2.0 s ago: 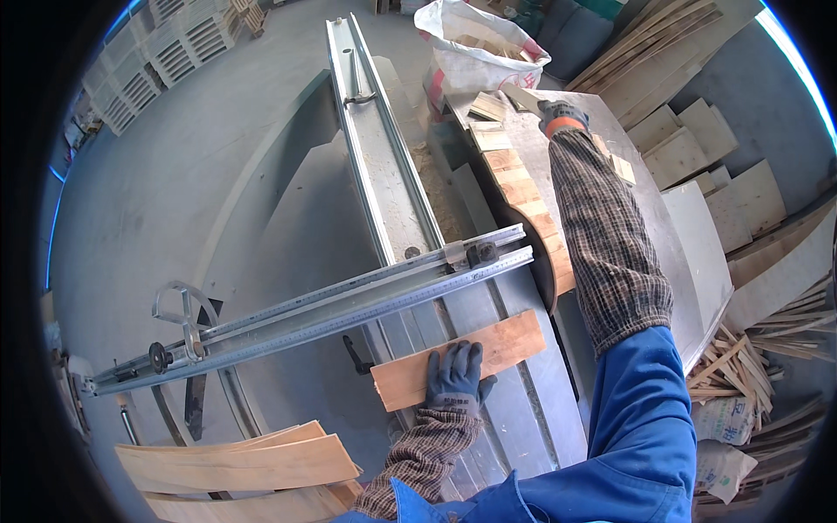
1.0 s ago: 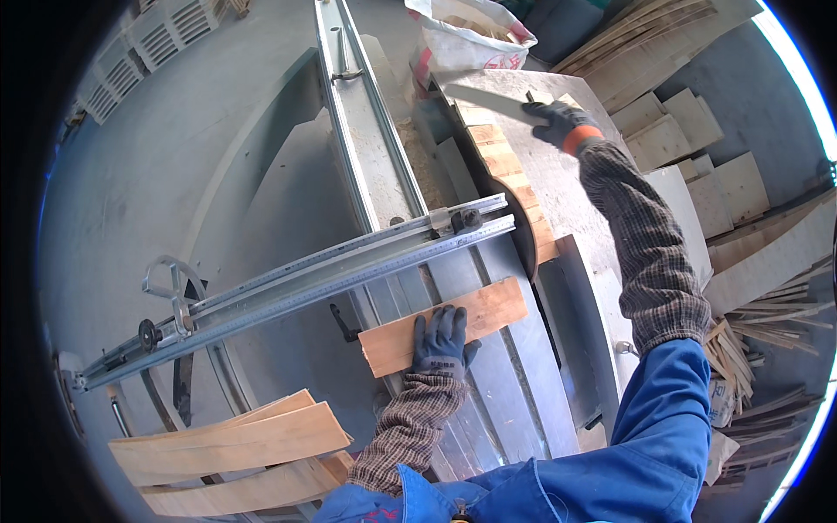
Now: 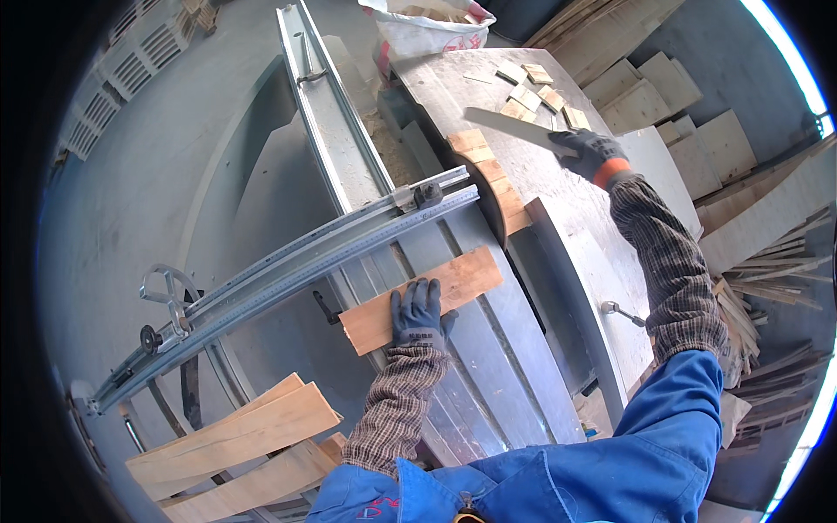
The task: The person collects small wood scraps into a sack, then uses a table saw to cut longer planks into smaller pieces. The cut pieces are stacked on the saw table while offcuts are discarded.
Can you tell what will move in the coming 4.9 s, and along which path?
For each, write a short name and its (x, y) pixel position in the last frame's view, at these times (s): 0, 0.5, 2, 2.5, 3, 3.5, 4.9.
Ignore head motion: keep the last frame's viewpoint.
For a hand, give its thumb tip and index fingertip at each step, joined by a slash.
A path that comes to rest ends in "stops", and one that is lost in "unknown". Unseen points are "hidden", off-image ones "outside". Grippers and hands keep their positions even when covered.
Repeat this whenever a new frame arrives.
narrow wooden push stick: (517, 128) (573, 148) (458, 109) (558, 157) (607, 222) (573, 318) (540, 292)
short reddish plywood plank: (421, 299) (423, 301) (422, 300) (420, 297) (421, 299) (429, 295) (465, 236)
small reddish plywood square: (492, 171) (492, 171) (451, 121) (563, 153) (612, 188) stops
small reddish plywood square: (505, 194) (505, 194) (467, 131) (545, 159) (634, 204) stops
small reddish plywood square: (515, 217) (515, 217) (483, 140) (562, 171) (656, 223) stops
small pale plywood square: (479, 154) (549, 156) hidden hidden (649, 196) stops
small tan plywood square: (467, 140) (522, 116) hidden (586, 140) stops
small pale plywood square: (575, 119) (594, 125) stops
left hand: (452, 313)/(432, 281) (453, 313)/(433, 279) (451, 315)/(433, 281) (450, 314)/(431, 280) (447, 315)/(431, 282) (414, 336)/(391, 292) (456, 271)/(439, 235)
right hand: (565, 157)/(553, 136) (613, 180)/(604, 157) (499, 132)/(484, 112) (592, 187)/(585, 165) (621, 288)/(631, 265) (577, 385)/(588, 361) (548, 351)/(553, 329)

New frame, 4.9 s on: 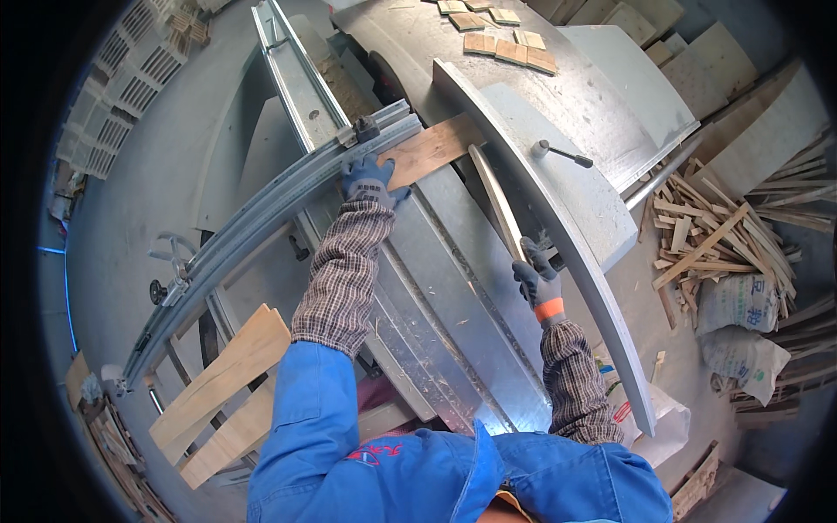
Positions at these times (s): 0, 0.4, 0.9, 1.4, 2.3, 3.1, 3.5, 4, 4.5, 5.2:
narrow wooden push stick: (498, 203) (500, 204) (500, 203) (497, 201) (474, 114) (509, 81) (478, 84) (451, 85) (538, 94) (542, 244)
short reddish plywood plank: (412, 158) (415, 157) (421, 155) (417, 153) (395, 160) (395, 166) (394, 165) (399, 176) (418, 188) (415, 223)
metal sliding saw table with crosscut fence: (377, 183) (378, 182) (379, 180) (375, 180) (373, 176) (372, 175) (369, 176) (367, 176) (363, 186) (371, 200)
small reddish plywood square: hidden hidden hidden hidden (425, 95) (438, 89) (433, 88) (432, 79) (496, 73) (502, 70)
small reddish plywood square: (480, 44) (480, 44) (480, 44) (480, 44) (480, 44) (502, 70) (524, 69) stops
small reddish plywood square: (511, 51) (511, 51) (511, 51) (511, 51) (511, 51) (531, 76) (553, 74) stops
left hand: (406, 191)/(389, 163) (407, 192)/(396, 171) (410, 181)/(401, 153) (408, 177)/(400, 156) (407, 179)/(398, 154) (397, 195)/(382, 164) (390, 197)/(370, 165) (392, 212)/(369, 183) (401, 218)/(394, 214) (370, 240)/(431, 239)
right hand: (515, 265)/(523, 244) (517, 266)/(528, 243) (517, 266)/(524, 245) (512, 261)/(522, 239) (496, 161)/(503, 139) (540, 103)/(532, 87) (534, 107)/(520, 92) (507, 105)/(487, 92) (570, 139)/(570, 113) (551, 317)/(559, 289)

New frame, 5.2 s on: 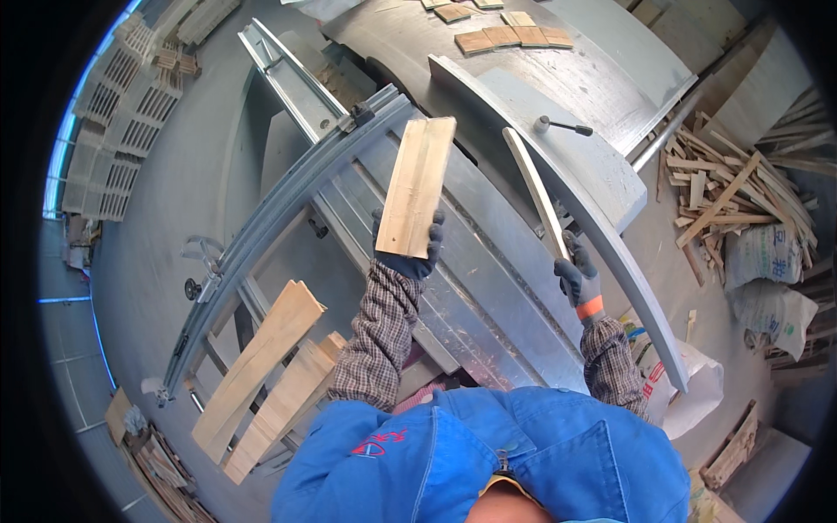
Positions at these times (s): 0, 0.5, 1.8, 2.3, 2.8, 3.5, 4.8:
narrow wooden push stick: (539, 194) (533, 191) (514, 270) (538, 235) (506, 176) (496, 163) (508, 233)
short reddish plywood plank: (415, 187) (410, 186) (462, 178) (441, 156) (429, 131) (423, 120) (422, 172)
metal sliding saw table with crosscut fence: (373, 173) (373, 173) (373, 173) (373, 173) (380, 157) (377, 152) (374, 167)
left hand: (376, 207)/(432, 199) (377, 216)/(412, 199) (468, 221)/(440, 197) (438, 192)/(417, 167) (425, 160)/(412, 137) (420, 148)/(406, 130) (414, 206)/(392, 182)
right hand: (557, 261)/(563, 236) (555, 265)/(565, 236) (538, 330)/(551, 300) (553, 298)/(563, 273) (527, 220)/(530, 199) (512, 208)/(516, 189) (536, 287)/(540, 260)

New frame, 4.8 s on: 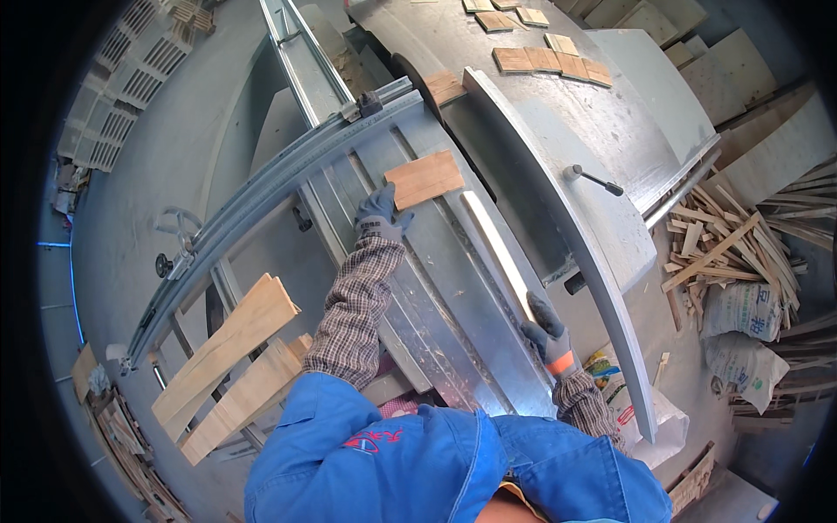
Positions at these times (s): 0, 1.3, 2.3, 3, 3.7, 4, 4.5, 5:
narrow wooden push stick: (500, 255) (513, 211) (497, 281) (512, 310) stops
short reddish plywood plank: (424, 179) (453, 132) (503, 255) (549, 327) (655, 450) (641, 452) hidden hidden
left hand: (409, 214)/(389, 184) (446, 164)/(432, 145) (481, 274)/(486, 273) (528, 361)/(522, 343) (518, 378)/(516, 366) (465, 359)/(467, 350) (302, 369)/(291, 351) (245, 347)/(221, 315)
right hand: (523, 325)/(531, 296) (527, 276)/(535, 252) (521, 309)/(533, 287) (547, 352)/(560, 321) (653, 463)/(652, 444) (619, 404)/(614, 401) (617, 377)/(615, 369) (563, 330)/(562, 320)

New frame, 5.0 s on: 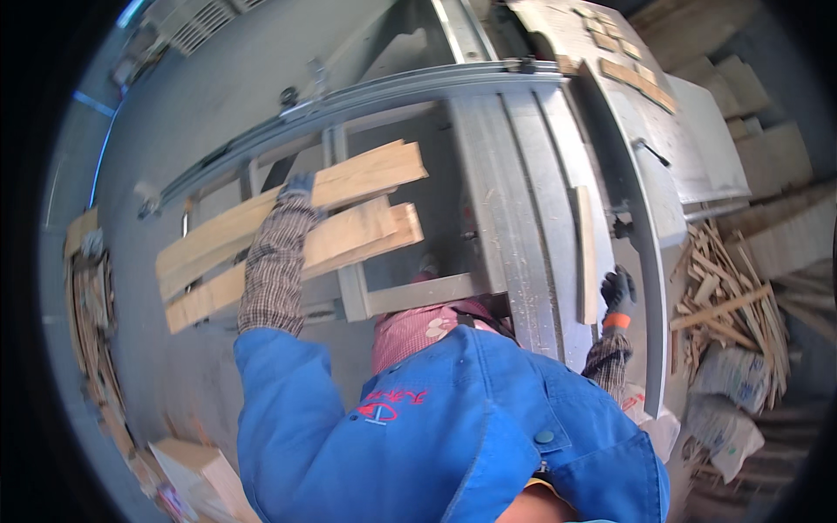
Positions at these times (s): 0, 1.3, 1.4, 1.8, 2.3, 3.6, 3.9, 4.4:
long pale plywood plank: (288, 204) (431, 120) (444, 120) (466, 130) (495, 127) (454, 113) (462, 110) (461, 111)
left hand: (320, 211)/(311, 173) (470, 131)/(470, 99) (481, 134)/(486, 99) (481, 155)/(493, 115) (475, 155)/(494, 115) (501, 137)/(505, 98) (515, 132)/(515, 93) (508, 124)/(505, 102)
right hand: (619, 271)/(617, 267) (575, 302)/(591, 291) (584, 290)/(597, 283) (619, 160)/(599, 164) (603, 152)/(595, 153) (609, 218)/(597, 223) (612, 237)/(600, 241) (584, 293)/(605, 278)

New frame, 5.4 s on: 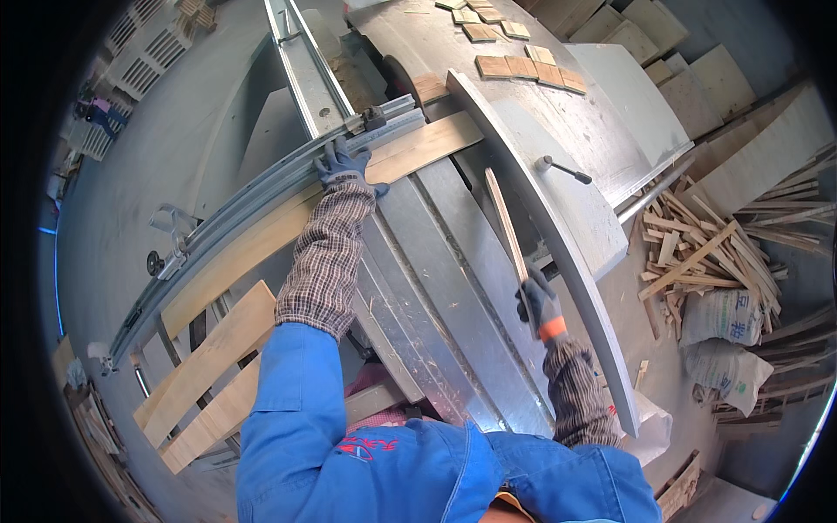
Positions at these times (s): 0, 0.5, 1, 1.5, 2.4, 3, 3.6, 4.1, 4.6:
narrow wooden push stick: (509, 235) (488, 184) (480, 179) (474, 172) (507, 266) (497, 224) (492, 195) (485, 183) (485, 175)
long pale plywood plank: (315, 203) (314, 200) (308, 200) (297, 205) (299, 213) (318, 207) (312, 204) stops
metal sliding saw table with crosscut fence: (374, 171) (371, 166) (367, 163) (364, 157) (373, 171) (376, 175) (371, 163) (369, 159) (372, 156)
small reddish plywood square: (430, 88) (430, 88) (430, 88) (421, 88) (404, 69) stops
small pale plywood block: hidden hidden hidden (440, 110) (423, 83) (423, 83) (423, 83) (432, 98) (424, 85)
left hand: (383, 188)/(364, 154) (382, 187)/(367, 155) (379, 182)/(364, 153) (378, 177)/(360, 144) (368, 199)/(365, 171) (403, 179)/(404, 157) (405, 166)/(407, 150) (398, 163)/(402, 148) (403, 169)/(400, 145)
right hand: (525, 282)/(522, 265) (505, 227)/(507, 211) (498, 220)/(499, 206) (492, 213)/(492, 199) (521, 321)/(512, 316) (511, 274)/(508, 258) (511, 245)/(515, 226) (504, 232)/(506, 216) (496, 225)/(502, 209)

